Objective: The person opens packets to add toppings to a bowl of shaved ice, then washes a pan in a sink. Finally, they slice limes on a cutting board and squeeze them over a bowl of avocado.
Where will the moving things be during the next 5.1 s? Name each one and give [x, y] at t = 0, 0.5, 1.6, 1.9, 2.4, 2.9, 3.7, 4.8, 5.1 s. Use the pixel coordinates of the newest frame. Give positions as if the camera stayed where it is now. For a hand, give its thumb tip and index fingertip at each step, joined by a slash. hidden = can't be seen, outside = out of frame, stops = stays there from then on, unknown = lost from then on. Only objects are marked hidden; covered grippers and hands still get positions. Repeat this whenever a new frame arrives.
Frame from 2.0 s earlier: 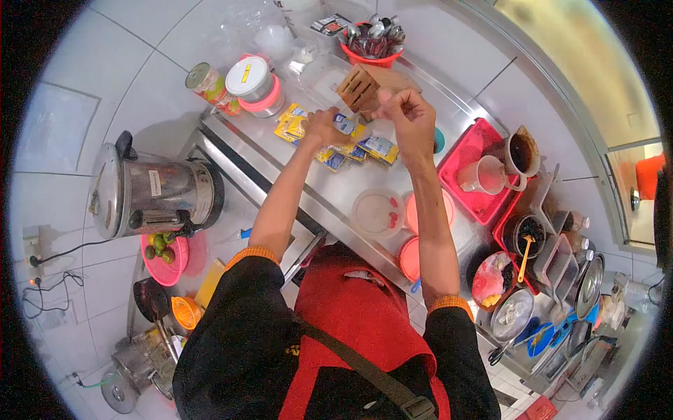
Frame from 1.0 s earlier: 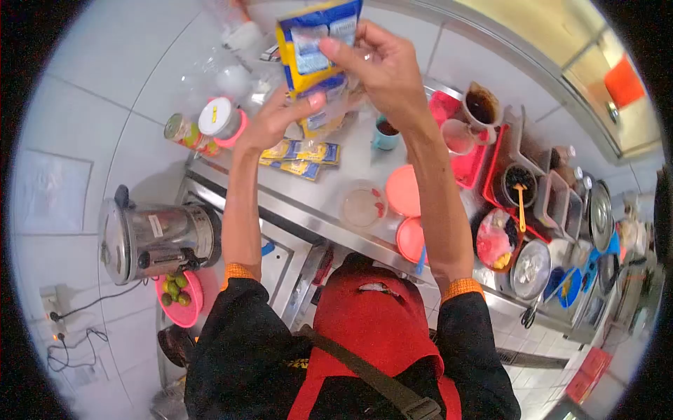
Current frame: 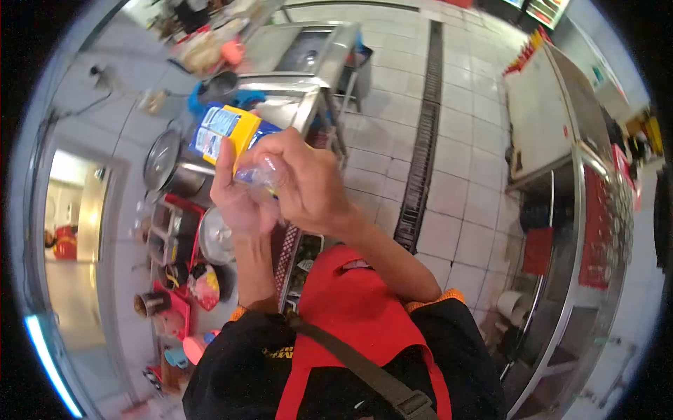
strip of yellow and blue sachets: [237, 136] [344, 27] outside outside outside [341, 3] outside outside [453, 3]
clear plastic wrapper: [263, 174] [378, 56] outside outside outside [332, 44] hidden hidden hidden
left hand: [214, 146]/[245, 116] [299, 28]/[318, 22] outside outside [304, 4]/[315, 1] [335, 12]/[339, 20] outside/[359, 7] [443, 19]/[425, 29] [464, 94]/[426, 64]
right hand: [263, 161]/[260, 154] [367, 71]/[380, 81] outside outside outside [335, 42]/[332, 43] outside [423, 8]/[423, 14] [408, 22]/[408, 29]

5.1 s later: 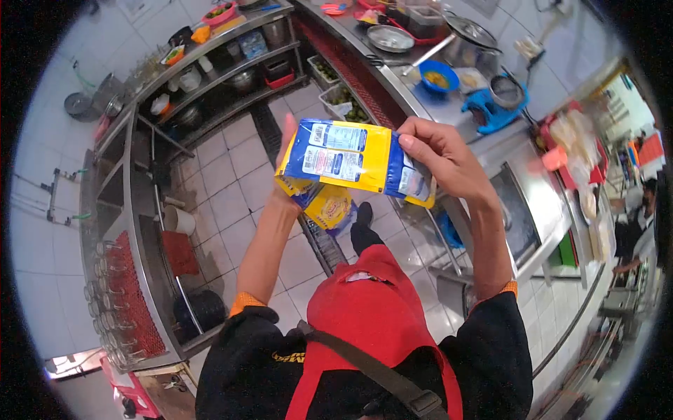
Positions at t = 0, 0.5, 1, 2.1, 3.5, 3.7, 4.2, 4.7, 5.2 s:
strip of yellow and blue sachets: [352, 163] [336, 107] [295, 51] outside outside stops
single yellow and blue sachet: hidden hidden outside [368, 9] outside outside [383, 15] stops
black-handled scissors: hidden [383, 63] [383, 63] [383, 63] [383, 63] [388, 61] [368, 38] [375, 16] [375, 13]
left hand: [273, 121]/[335, 127] [332, 41]/[333, 57] outside/[301, 2] outside outside outside/[367, 2] [377, 13]/[383, 17] [377, 15]/[382, 19] [376, 18]/[383, 23]
right hand: [401, 142]/[400, 157] [349, 31]/[354, 37] outside [379, 7]/[375, 8] outside [379, 58]/[388, 59] [357, 33]/[371, 40] [361, 16]/[378, 22] [362, 15]/[377, 23]

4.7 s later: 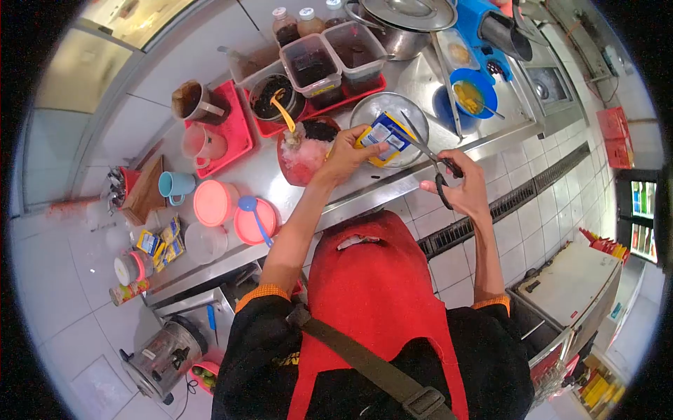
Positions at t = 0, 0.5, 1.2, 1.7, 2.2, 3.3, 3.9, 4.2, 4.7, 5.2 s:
single yellow and blue sachet: [386, 140] [390, 141] [387, 155] [359, 161] [334, 152] [327, 133] [330, 127] [331, 126] [326, 132] [319, 132]
black-handled scissors: [434, 161] [428, 157] [412, 156] [434, 136] [428, 131] stops
left hand: [387, 148]/[386, 139] [392, 150]/[393, 139] [389, 163]/[392, 151] [341, 162]/[351, 153] [308, 163]/[329, 144] [306, 146]/[318, 139] [304, 147]/[317, 137] [311, 142]/[319, 136] [304, 143]/[313, 138] [304, 160]/[329, 152]
right hand: [422, 185]/[440, 158] [416, 182]/[434, 158] [406, 174]/[419, 155] [434, 147]/[441, 135] [319, 180]/[321, 158] [309, 147]/[318, 145] [310, 141]/[326, 147] [310, 142]/[318, 140] [303, 163]/[302, 161] [301, 154]/[298, 149]

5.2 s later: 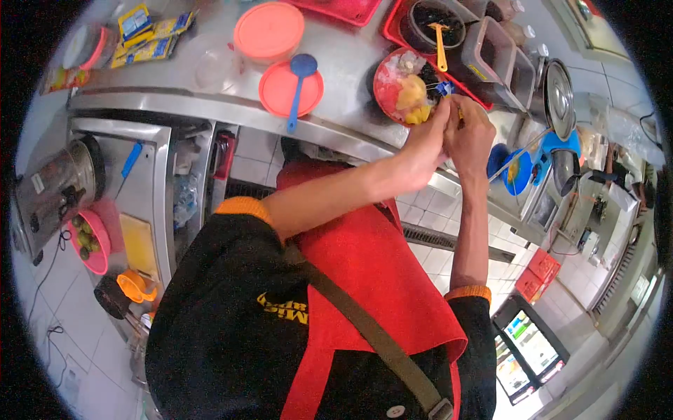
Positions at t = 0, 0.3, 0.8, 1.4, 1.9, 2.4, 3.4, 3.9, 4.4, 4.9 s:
single yellow and blue sachet: [446, 91] [442, 114] [467, 146] stops
plastic tub of dark seeds: [84, 46] [84, 46] [84, 46] [84, 46] [84, 46] [79, 50] [213, 62] [324, 76] [322, 84] [222, 122]
white round lid with yellow label: hidden hidden hidden hidden hidden [74, 48] [341, 46] stops
left hand: [443, 107]/[456, 121] [365, 113]/[375, 119] [296, 120]/[308, 119] [161, 105]/[178, 98] [119, 109]/[133, 97] [86, 149]/[100, 120] [186, 60]/[251, 23] [314, 60]/[377, 54] [302, 66]/[368, 59] [179, 125]/[244, 77]
right hand: [451, 104]/[454, 97] [460, 125]/[461, 120] [390, 84]/[407, 61] [219, 21]/outside [162, 30]/outside unknown

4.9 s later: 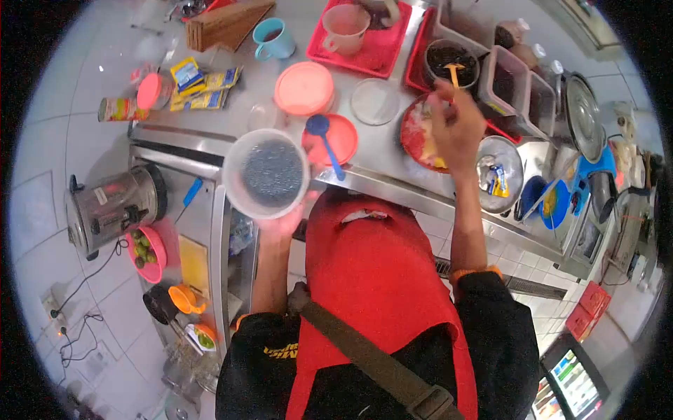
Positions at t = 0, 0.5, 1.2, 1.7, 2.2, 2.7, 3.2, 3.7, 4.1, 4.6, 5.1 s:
plastic tub of dark seeds: [267, 173] [248, 167] [388, 121] [405, 128] [389, 129] [361, 136] [357, 136] [355, 140] [348, 139] [328, 137] [326, 140]
blue plastic spoon: [325, 141] [323, 134] [393, 132] [432, 139] [479, 145] [459, 148] [462, 148] [464, 153] [465, 149] [471, 192] [488, 155]
left hand: [232, 176]/[282, 138] [213, 169]/[254, 134] [340, 96]/[387, 94] [367, 97]/[416, 106] [356, 105]/[402, 111] [332, 116]/[381, 117] [328, 117]/[377, 117] [328, 115]/[376, 113] [316, 121]/[366, 116] [292, 124]/[344, 115] [289, 125]/[343, 116]
right hand: [433, 99]/[440, 88] [335, 146]/[348, 142] [408, 138]/[414, 136] [458, 148]/[459, 146] [499, 160]/[498, 161] [460, 168]/[464, 164] [453, 177]/[461, 169] [459, 176]/[470, 170] [462, 175]/[469, 169] [472, 177]/[476, 174] [471, 178]/[485, 176]

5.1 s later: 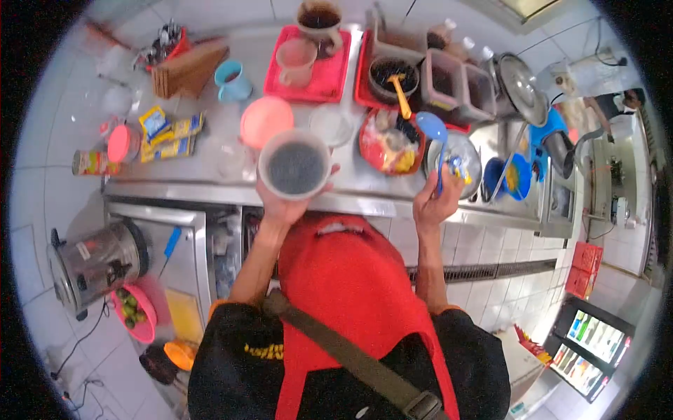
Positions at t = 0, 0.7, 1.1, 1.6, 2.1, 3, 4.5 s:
plastic tub of dark seeds: [294, 165] [281, 171] [282, 159] [287, 152] [301, 154] [261, 113] [278, 124]
white round lid with yellow label: [331, 125] [331, 125] [325, 119] [328, 121] [294, 152] [255, 111] [276, 117]
blue plastic spoon: [441, 143] [385, 32] [385, 32] [385, 32] [385, 32] [385, 32] hidden
left hand: [260, 154]/[307, 139] [240, 163]/[284, 141] [238, 159]/[273, 136] [242, 153]/[286, 131] [255, 144]/[293, 127] [201, 142]/[192, 136] [151, 59]/[144, 58]
right hand: [431, 167]/[443, 160] [342, 121]/[348, 96] [311, 141]/[324, 104] [321, 111]/[332, 99] [283, 188]/[284, 137] [237, 142]/[242, 81] [157, 42]/[153, 40]

